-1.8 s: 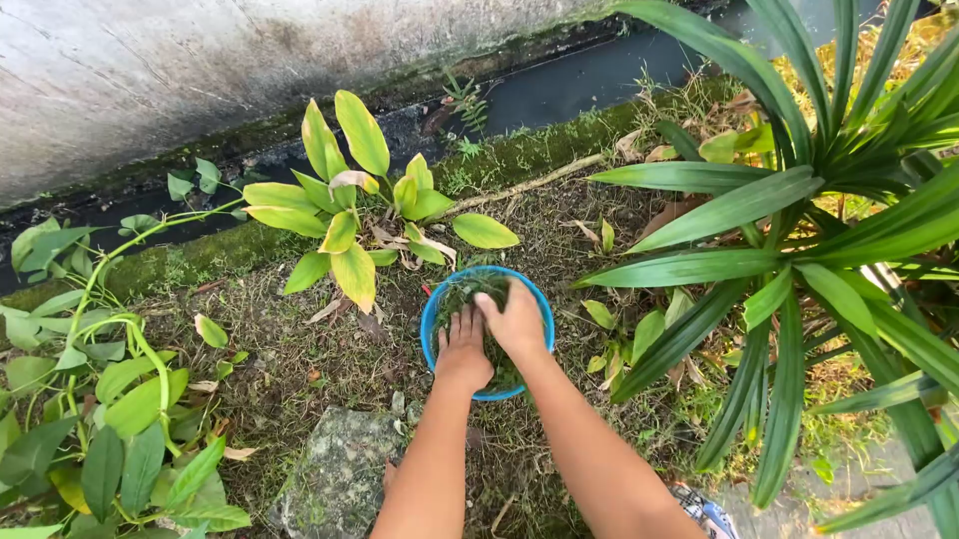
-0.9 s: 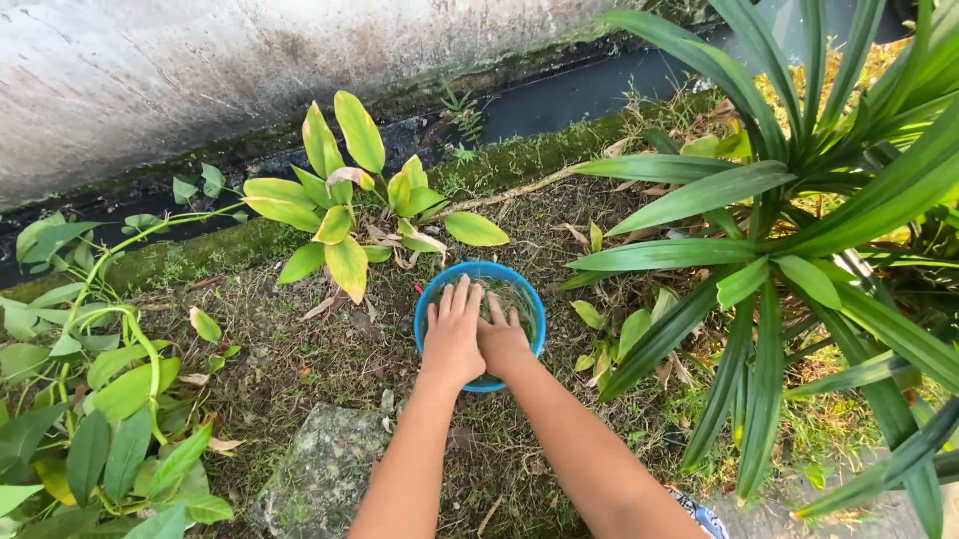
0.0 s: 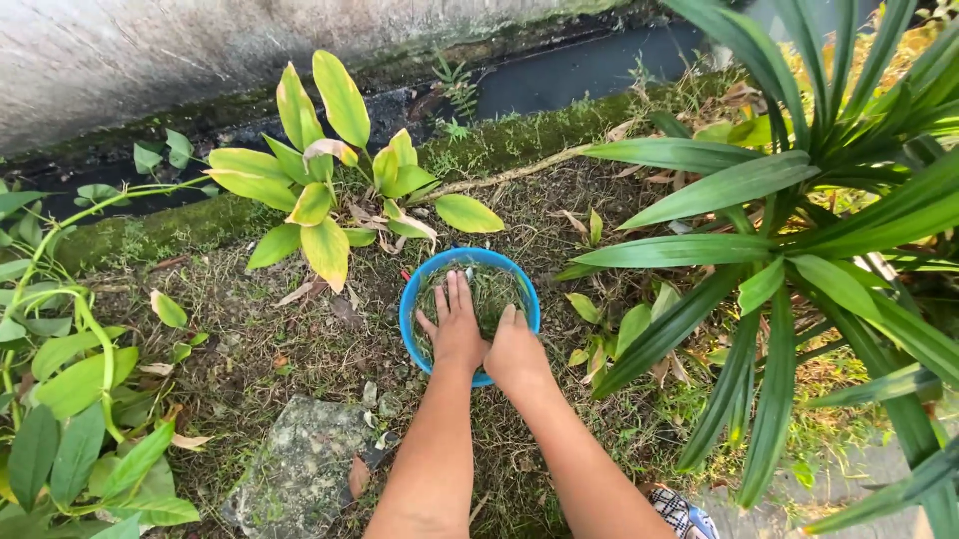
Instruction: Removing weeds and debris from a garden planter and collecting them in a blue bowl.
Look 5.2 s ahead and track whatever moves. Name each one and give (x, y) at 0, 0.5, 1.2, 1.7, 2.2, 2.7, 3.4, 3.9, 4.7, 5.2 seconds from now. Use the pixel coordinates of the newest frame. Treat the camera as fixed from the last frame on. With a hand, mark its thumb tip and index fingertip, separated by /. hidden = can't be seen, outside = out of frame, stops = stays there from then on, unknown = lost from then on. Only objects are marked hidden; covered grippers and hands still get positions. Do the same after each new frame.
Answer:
blue plastic bowl: (469, 316) (469, 316) (469, 316) (469, 316) (295, 334) (317, 339) stops
clump of pulled grass and weeds: (479, 301) (479, 301) (479, 301) (479, 301) (320, 311) (318, 326) stops
left hand: (489, 345)/(460, 273) (466, 325)/(429, 287) (468, 346)/(401, 286) (468, 345)/(399, 284) (344, 349)/(307, 278) (361, 360)/(297, 307) (369, 376)/(305, 314) (364, 368)/(300, 308) (365, 364)/(302, 307) (341, 363)/(314, 304)
right hand: (488, 338)/(504, 296) (428, 320)/(446, 285) (503, 262)/(497, 252) (452, 249)/(454, 247) (376, 297)/(377, 273) (405, 284)/(388, 268) (424, 218)/(415, 180) (430, 251)/(414, 244) (377, 257)/(374, 249) (355, 266)/(352, 271)

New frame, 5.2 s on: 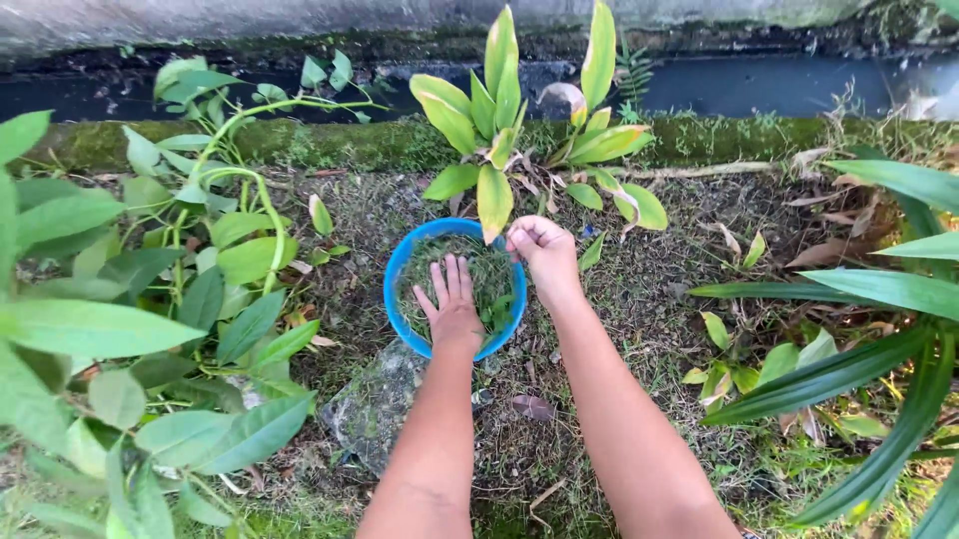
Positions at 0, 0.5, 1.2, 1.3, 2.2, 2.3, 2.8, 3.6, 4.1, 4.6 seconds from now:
left hand: (462, 320)/(457, 258) (462, 318)/(461, 259) (473, 317)/(462, 265) (471, 315)/(461, 264) (474, 315)/(461, 260) (476, 314)/(461, 259) (486, 313)/(467, 255) (468, 309)/(460, 258) (475, 296)/(461, 253) (467, 293)/(462, 252)
right hand: (515, 230)/(511, 234) (507, 265)/(491, 259) (566, 230)/(580, 207) (557, 232)/(571, 205) (505, 237)/(504, 231) (493, 246)/(492, 240) (482, 263)/(474, 249) (581, 255)/(574, 237) (549, 282)/(554, 244) (571, 288)/(561, 275)

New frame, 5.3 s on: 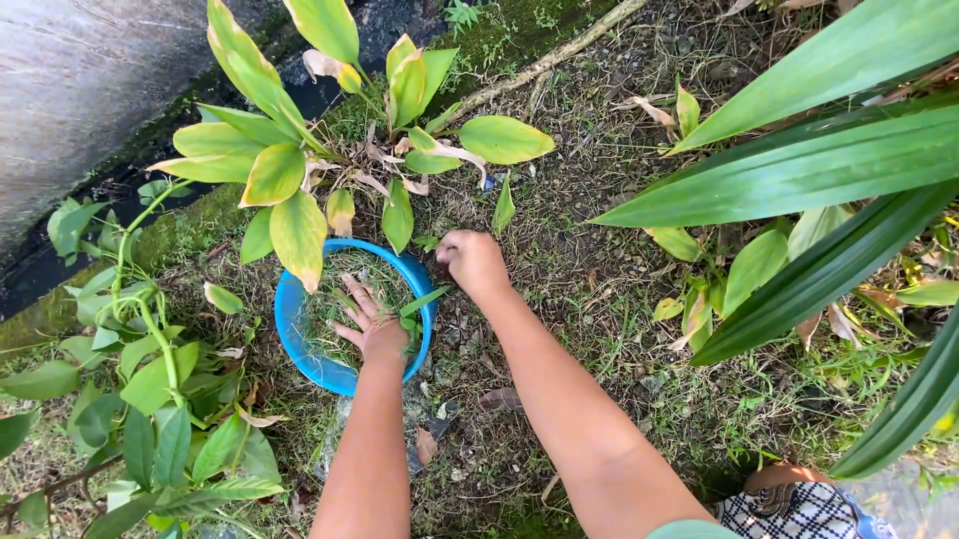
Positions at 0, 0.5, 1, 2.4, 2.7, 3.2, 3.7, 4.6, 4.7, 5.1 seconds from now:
left hand: (401, 312)/(369, 284) (390, 315)/(368, 277) (396, 320)/(371, 283) (426, 310)/(393, 272) stops
right hand: (449, 254)/(440, 252) (375, 268)/(363, 257) (376, 259)/(341, 255) (431, 269)/(413, 257) (484, 286)/(466, 275) (485, 277)/(475, 276) (417, 267)/(419, 254) (416, 278)/(396, 270) (452, 274)/(437, 264) (521, 322)/(490, 313)

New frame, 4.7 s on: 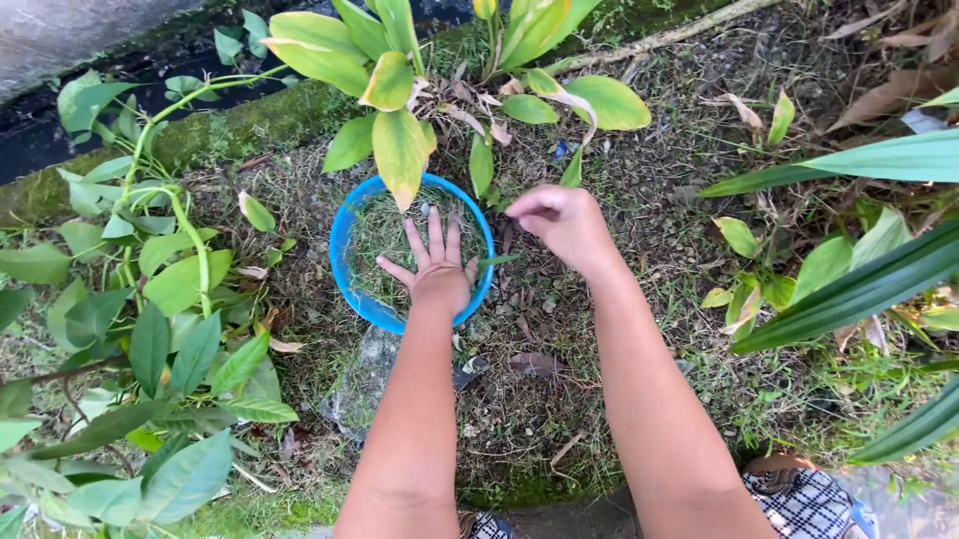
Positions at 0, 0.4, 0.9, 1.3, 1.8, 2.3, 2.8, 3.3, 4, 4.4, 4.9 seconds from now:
blue plastic bowl: (411, 252) (411, 252) (411, 252) (411, 252) (411, 252) (411, 252) (411, 252) (411, 252) (411, 252) (412, 255) (362, 276)
clump of pulled grass and weeds: (406, 243) (406, 243) (406, 243) (406, 243) (406, 243) (406, 243) (406, 243) (406, 243) (406, 243) (405, 246) (338, 272)
left hand: (479, 261)/(453, 216) (475, 259)/(452, 217) (476, 260)/(451, 217) (473, 261)/(449, 218) (469, 262)/(451, 219) (474, 267)/(451, 219) (472, 267)/(452, 216) (474, 263)/(453, 217) (478, 262)/(456, 217) (478, 262)/(454, 222) (426, 278)/(401, 233)
right hand: (521, 224)/(511, 210) (566, 288)/(540, 272) (551, 262)/(543, 257) (482, 198)/(482, 192) (454, 219)/(439, 209) (544, 162)/(549, 140) (537, 161)/(537, 153) (446, 191)/(445, 187) (486, 195)/(477, 190) (460, 209)/(471, 185) (412, 228)/(409, 213)

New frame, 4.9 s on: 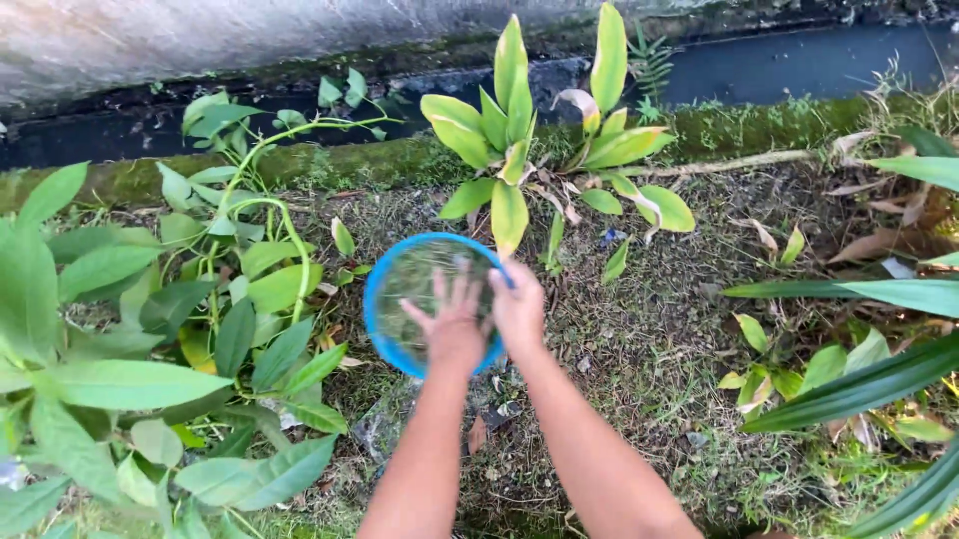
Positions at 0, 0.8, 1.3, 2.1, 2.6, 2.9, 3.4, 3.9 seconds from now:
blue plastic bowl: (437, 307) (376, 312) stops
clump of pulled grass and weeds: (430, 296) (353, 297) stops
left hand: (490, 321)/(477, 278) (437, 323)/(412, 280) (439, 322)/(412, 279) (441, 320)/(414, 277) (442, 317)/(417, 280) (444, 318)/(415, 278) stops
right hand: (493, 275)/(492, 263) (481, 238)/(474, 227) (455, 239)/(463, 229) (451, 228)/(445, 227) (362, 267)/(358, 259) (381, 288)/(362, 284) (450, 263)/(446, 242) (471, 234)/(468, 226)

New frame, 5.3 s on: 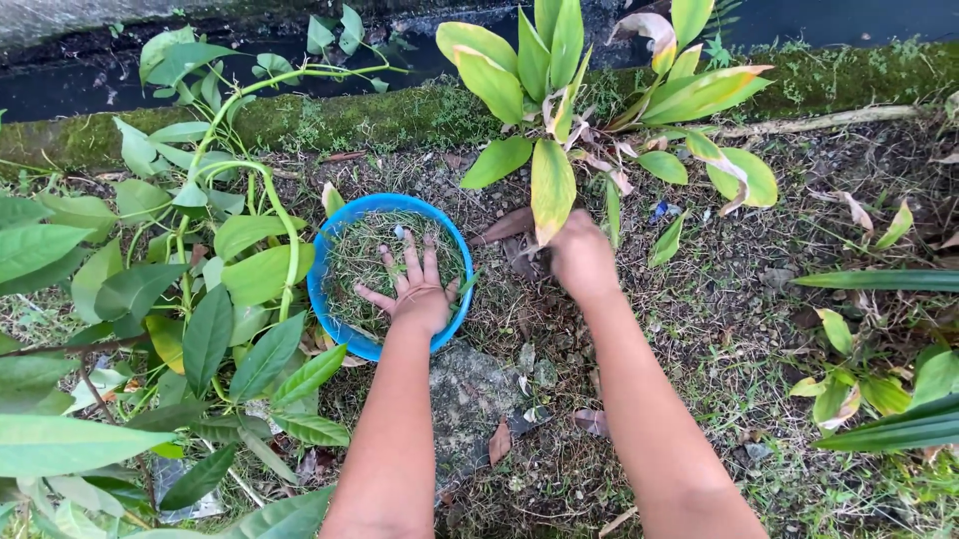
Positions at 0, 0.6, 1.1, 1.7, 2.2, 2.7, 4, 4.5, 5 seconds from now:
dry brown leaf scraps: (509, 226) (504, 256) (612, 186) (520, 245) (349, 243) (407, 245) stops
right hand: (553, 252)/(538, 247) (522, 260)/(507, 249) (606, 190)/(601, 182) (530, 255)/(527, 240) (371, 257)/(344, 241) (463, 184)/(447, 179) (568, 95)/(568, 88) (495, 78)/(491, 68) (480, 72)/(474, 62)

